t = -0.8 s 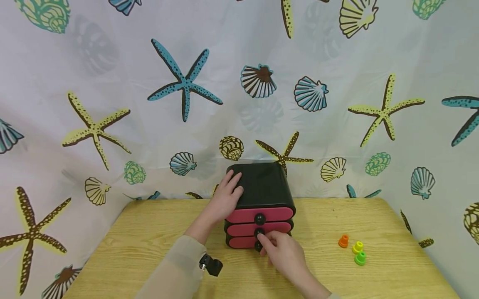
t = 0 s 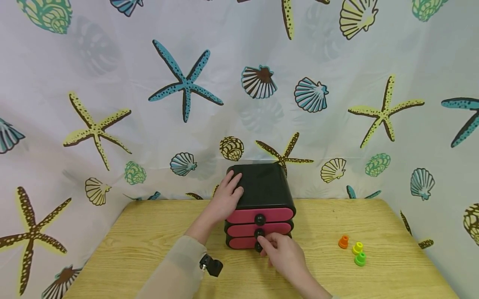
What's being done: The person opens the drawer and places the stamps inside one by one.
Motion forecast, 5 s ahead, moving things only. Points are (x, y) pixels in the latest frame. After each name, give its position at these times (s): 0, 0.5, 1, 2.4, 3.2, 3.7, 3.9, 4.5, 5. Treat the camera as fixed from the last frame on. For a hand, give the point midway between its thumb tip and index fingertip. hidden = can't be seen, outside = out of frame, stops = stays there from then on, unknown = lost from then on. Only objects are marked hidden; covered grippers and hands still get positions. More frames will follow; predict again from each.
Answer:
right hand: (245, 233) (246, 237) (250, 240) (246, 244) (244, 243) (245, 247) (245, 248) (246, 252) (246, 254)

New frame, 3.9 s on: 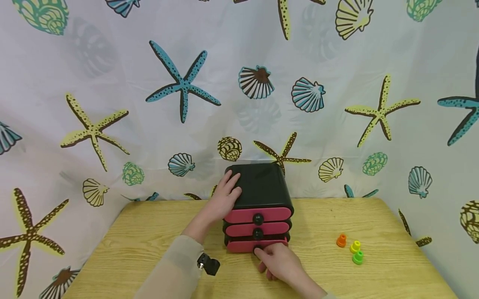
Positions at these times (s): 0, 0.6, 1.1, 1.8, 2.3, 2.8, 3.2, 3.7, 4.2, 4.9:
pink bottom drawer: (257, 246) (257, 247) (257, 249) (257, 252) (258, 255) (259, 257) (259, 257) (259, 258) (258, 258) (262, 260)
right hand: (243, 248) (244, 252) (244, 254) (245, 259) (247, 264) (248, 268) (248, 268) (248, 271) (248, 271) (251, 274)

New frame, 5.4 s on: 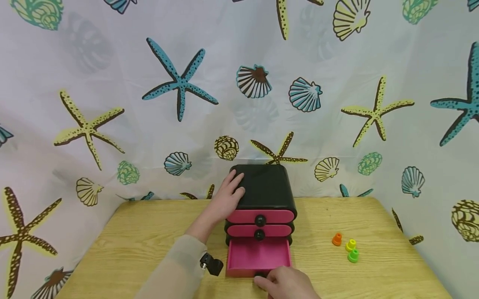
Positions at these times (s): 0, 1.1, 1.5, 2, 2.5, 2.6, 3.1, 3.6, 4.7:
right hand: (248, 273) (247, 273) (248, 273) (250, 271) (261, 258) (265, 254) (287, 234) (303, 224) (316, 222)

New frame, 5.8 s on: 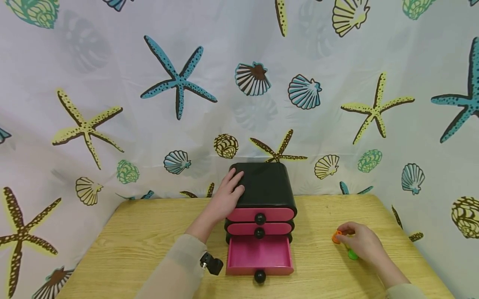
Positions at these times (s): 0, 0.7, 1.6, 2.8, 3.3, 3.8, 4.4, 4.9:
orange stamp: (337, 238) (328, 234) (301, 240) (276, 263) stops
right hand: (314, 224) (306, 221) (284, 227) (263, 238) (268, 235) (279, 229) (295, 226) (304, 225)

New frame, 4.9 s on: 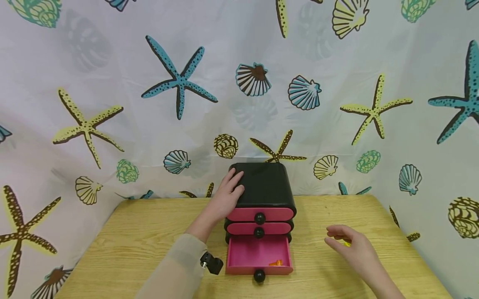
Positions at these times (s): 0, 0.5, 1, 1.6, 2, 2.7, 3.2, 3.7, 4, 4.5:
green stamp: (352, 253) (352, 253) (352, 253) (352, 253) (352, 253) (351, 254) (351, 253) (343, 251) (335, 249) (317, 245)
right hand: (303, 225) (314, 225) (325, 225) (327, 230) (326, 234) (325, 236) (325, 233) (318, 232) (310, 230) (294, 228)

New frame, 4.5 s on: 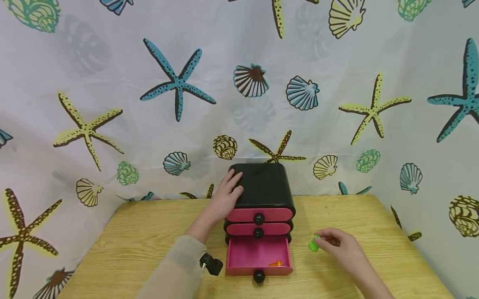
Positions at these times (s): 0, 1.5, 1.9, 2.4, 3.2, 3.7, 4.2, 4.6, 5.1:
green stamp: (314, 244) (268, 247) (267, 247) (241, 257) stops
right hand: (294, 228) (255, 234) (254, 236) (255, 235) (261, 231) (281, 224) (305, 221) (318, 219) (324, 222)

